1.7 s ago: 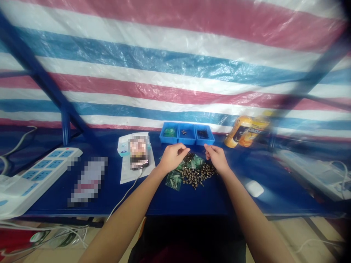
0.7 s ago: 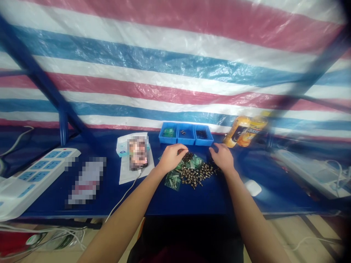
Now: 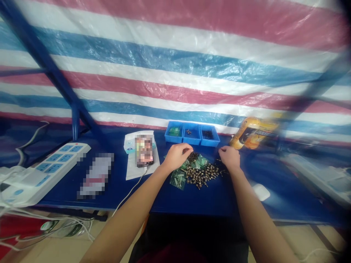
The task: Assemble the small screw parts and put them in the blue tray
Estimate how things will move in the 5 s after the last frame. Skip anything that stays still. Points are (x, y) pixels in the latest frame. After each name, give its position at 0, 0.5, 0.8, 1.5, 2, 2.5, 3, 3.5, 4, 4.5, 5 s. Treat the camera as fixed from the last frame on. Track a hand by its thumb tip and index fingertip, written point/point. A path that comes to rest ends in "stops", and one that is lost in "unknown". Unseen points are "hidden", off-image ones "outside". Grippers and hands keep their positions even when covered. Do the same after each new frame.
left hand: (192, 150)/(194, 152) (193, 150)/(194, 152) (193, 150)/(194, 152) (193, 152)/(196, 153) (195, 155)/(198, 155) (195, 154)/(196, 154) (193, 152)/(196, 153) (193, 152)/(195, 154) (190, 155)/(191, 155) (191, 156)/(190, 158) (190, 155)/(190, 159)
right hand: (220, 150)/(219, 150) (219, 146)/(219, 144) (215, 145)/(218, 153) (201, 154)/(200, 151) (199, 155)/(196, 155) (203, 151)/(203, 152) (204, 149)/(204, 154) (210, 145)/(213, 141) (204, 157)/(205, 157) stops

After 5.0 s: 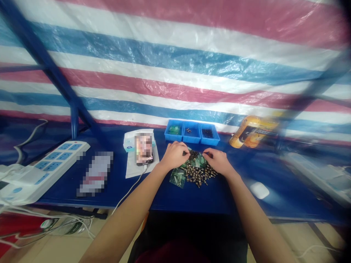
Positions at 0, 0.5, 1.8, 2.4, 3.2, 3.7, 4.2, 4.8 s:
handful of small black screw parts: (184, 153) (185, 150) (189, 152) (187, 151) (185, 153) (185, 153) (191, 154) (189, 152)
left hand: (189, 154)/(189, 157) (192, 148)/(193, 150) (197, 153)/(197, 153) (193, 150)/(195, 151) (188, 153)/(191, 153) (189, 153)/(192, 154) (200, 158)/(201, 154) (197, 152)/(197, 151)
right hand: (204, 154)/(203, 154) (200, 154)/(199, 150) (201, 150)/(200, 155) (213, 142)/(216, 141) (199, 157)/(198, 156) (198, 157)/(197, 158) (201, 152)/(203, 156) (199, 152)/(196, 151)

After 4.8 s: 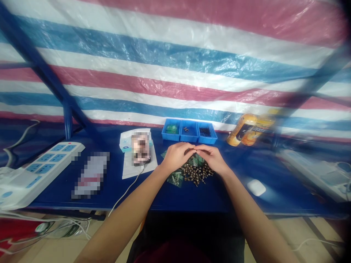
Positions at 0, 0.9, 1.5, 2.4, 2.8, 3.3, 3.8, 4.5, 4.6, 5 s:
left hand: (194, 151)/(194, 150) (192, 147)/(191, 153) (189, 150)/(190, 150) (186, 154)/(187, 156) (190, 154)/(190, 155) (193, 153)/(194, 152) (194, 151)/(195, 152) (193, 148)/(194, 141) (191, 148)/(194, 142) (188, 149)/(191, 149)
right hand: (197, 151)/(194, 150) (204, 143)/(205, 152) (205, 147)/(204, 146) (199, 153)/(197, 152) (194, 156)/(191, 154) (197, 151)/(195, 150) (198, 148)/(197, 153) (205, 142)/(210, 136) (206, 143)/(209, 138) (206, 152)/(203, 150)

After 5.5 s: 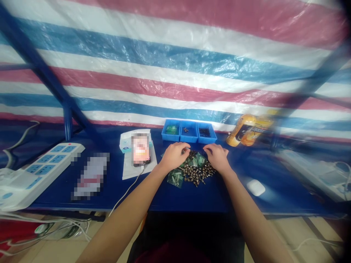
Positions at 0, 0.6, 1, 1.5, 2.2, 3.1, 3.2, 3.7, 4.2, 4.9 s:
left hand: (189, 150)/(191, 149) (194, 155)/(194, 155) (193, 154)/(193, 156) (193, 151)/(194, 152) (188, 155)/(191, 154) (186, 157)/(188, 156) (186, 157)/(186, 157) (185, 157)/(187, 159) (185, 155)/(187, 156) (191, 152)/(193, 153)
right hand: (207, 150)/(203, 151) (196, 153)/(195, 153) (196, 152)/(192, 150) (205, 144)/(206, 154) (211, 149)/(214, 150) (206, 152)/(206, 152) (206, 152)/(206, 151) (206, 152)/(205, 151) (205, 152)/(205, 151) (196, 154)/(195, 151)

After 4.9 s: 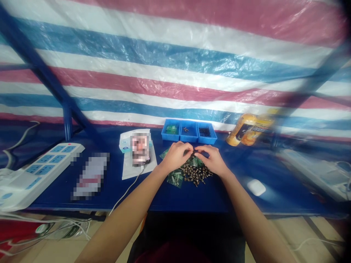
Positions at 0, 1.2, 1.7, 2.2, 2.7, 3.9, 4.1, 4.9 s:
left hand: (191, 151)/(193, 153) (189, 151)/(193, 152) (189, 150)/(193, 152) (189, 151)/(192, 153) (193, 153)/(194, 153) (182, 152)/(186, 151) stops
right hand: (196, 153)/(194, 151) (203, 147)/(201, 146) (204, 145)/(203, 150) (211, 141)/(214, 136) (195, 154)/(193, 153) (196, 152)/(193, 150) (190, 154)/(190, 151) (192, 148)/(191, 150)

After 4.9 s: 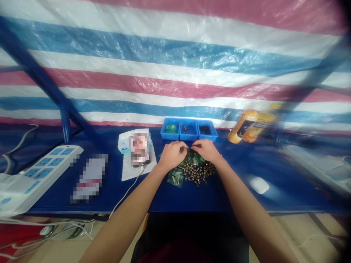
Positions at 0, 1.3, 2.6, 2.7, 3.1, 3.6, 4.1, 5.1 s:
left hand: (184, 151)/(187, 151) (188, 145)/(189, 145) (189, 142)/(185, 142) (189, 142)/(185, 142) (189, 143)/(185, 142) (188, 143)/(185, 143) (189, 145)/(187, 145) (190, 144)/(187, 145)
right hand: (193, 148)/(191, 150) (193, 143)/(193, 143) (192, 143)/(195, 142) (191, 144)/(195, 144) (195, 140)/(195, 139) (207, 133)/(207, 134) (191, 145)/(190, 145) (194, 144)/(194, 145)

